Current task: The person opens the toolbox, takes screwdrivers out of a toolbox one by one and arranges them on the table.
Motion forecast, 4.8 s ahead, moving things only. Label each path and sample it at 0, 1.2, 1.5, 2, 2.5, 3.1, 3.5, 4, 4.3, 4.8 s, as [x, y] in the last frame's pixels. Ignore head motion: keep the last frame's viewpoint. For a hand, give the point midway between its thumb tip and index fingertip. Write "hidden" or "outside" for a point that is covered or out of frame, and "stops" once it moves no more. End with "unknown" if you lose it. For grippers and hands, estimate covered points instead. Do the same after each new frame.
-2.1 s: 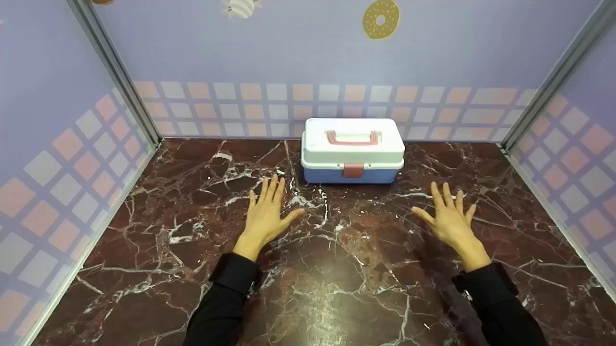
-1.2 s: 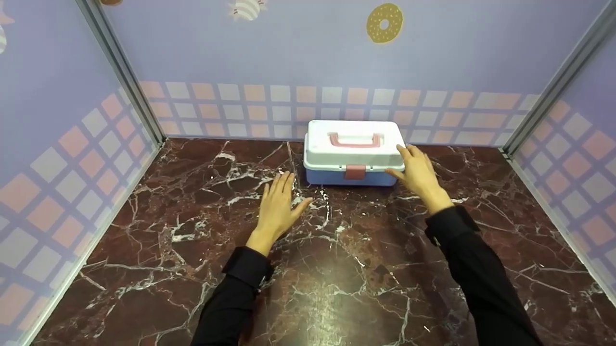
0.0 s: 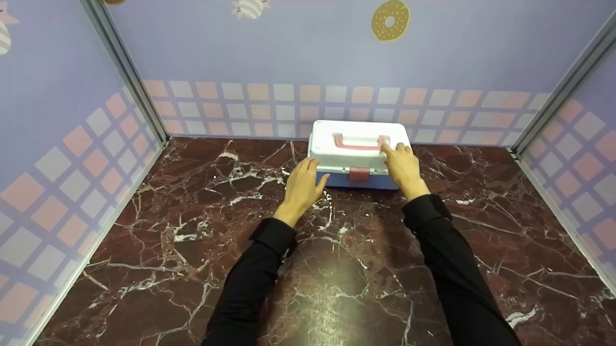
white and blue plastic toolbox: [359, 156] [355, 184] [353, 190] [354, 199] [355, 199] [356, 215] [356, 222] stops
left hand: [320, 164] [326, 188] [329, 202] [326, 201] [303, 168] [311, 207] [323, 228] [335, 234] [370, 240] [375, 248]
right hand: [380, 152] [384, 179] [386, 187] [391, 198] [385, 204] [382, 196] [384, 193] [382, 194] [385, 194] [388, 200]

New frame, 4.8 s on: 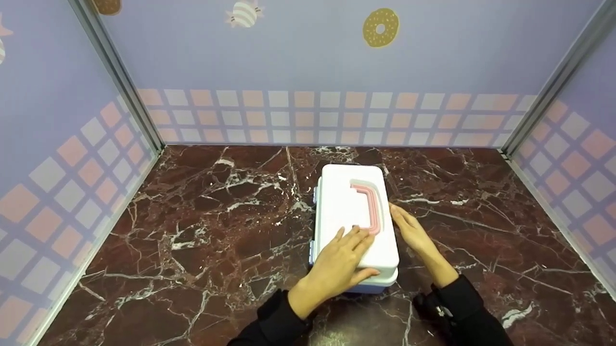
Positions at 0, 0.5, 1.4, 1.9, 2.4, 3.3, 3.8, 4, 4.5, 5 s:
white and blue plastic toolbox: [356, 228] [357, 228] [357, 228] [357, 228] [356, 227] [353, 225] [352, 223] [349, 223] [346, 223] [343, 223]
left hand: [373, 250] [374, 252] [374, 252] [374, 252] [371, 248] [364, 241] [356, 237] [353, 235] [371, 233] [336, 220]
right hand: [384, 202] [381, 214] [389, 214] [395, 214] [390, 210] [383, 218] [381, 212] [376, 206] [361, 195] [371, 191]

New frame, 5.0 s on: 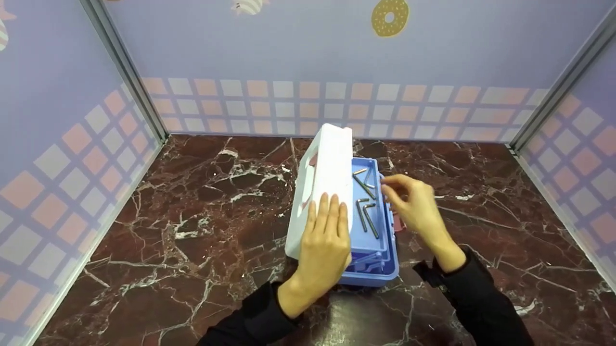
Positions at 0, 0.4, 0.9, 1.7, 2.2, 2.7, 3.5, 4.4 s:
white and blue plastic toolbox: [346, 216] [346, 217] [336, 216] [321, 221] stops
left hand: [340, 213] [327, 210] [271, 211] [228, 245] [232, 252] [231, 209] [246, 200] [246, 201]
right hand: [375, 184] [389, 228] [386, 235] [385, 235] [385, 235] [384, 235] [384, 235] [336, 192]

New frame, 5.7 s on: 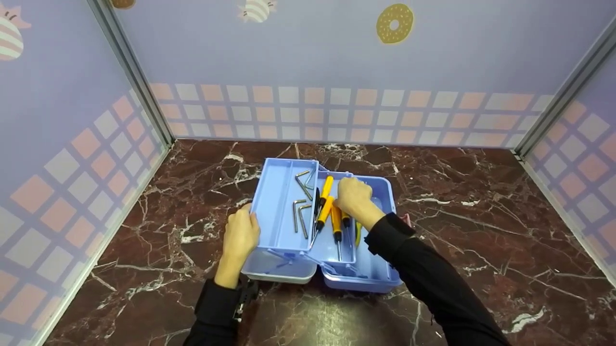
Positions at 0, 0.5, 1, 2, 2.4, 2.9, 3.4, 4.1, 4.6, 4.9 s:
yellow-handled screwdriver: [346, 219] [340, 216] [352, 186] [475, 213] [496, 227] [507, 239] [510, 246] [511, 248] [508, 244] [508, 244]
right hand: [336, 196] [333, 194] [344, 171] [461, 193] [483, 208] [500, 219] [501, 226] [501, 228] [484, 208] [436, 194]

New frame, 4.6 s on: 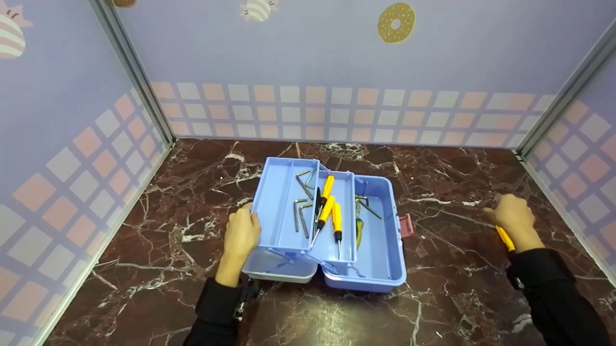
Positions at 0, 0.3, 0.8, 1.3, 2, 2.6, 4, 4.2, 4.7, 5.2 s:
yellow-handled screwdriver: [338, 231] [338, 231] [338, 231] [338, 231] [341, 230] [341, 229] [444, 204] [461, 212] [490, 230] [497, 244]
right hand: [485, 208] [437, 193] [368, 193] [336, 205] [333, 209] [333, 206] [434, 183] [450, 192] [478, 210] [488, 223]

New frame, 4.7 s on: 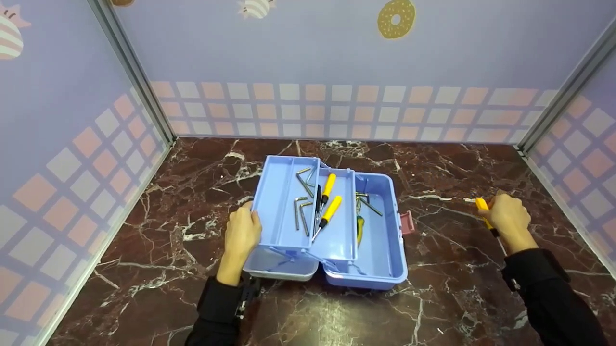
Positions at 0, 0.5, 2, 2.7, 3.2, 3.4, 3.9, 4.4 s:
yellow-handled screwdriver: [492, 227] [499, 240] [495, 246] stops
right hand: [479, 206] [489, 219] [459, 200] [370, 186] [337, 194] [331, 199] stops

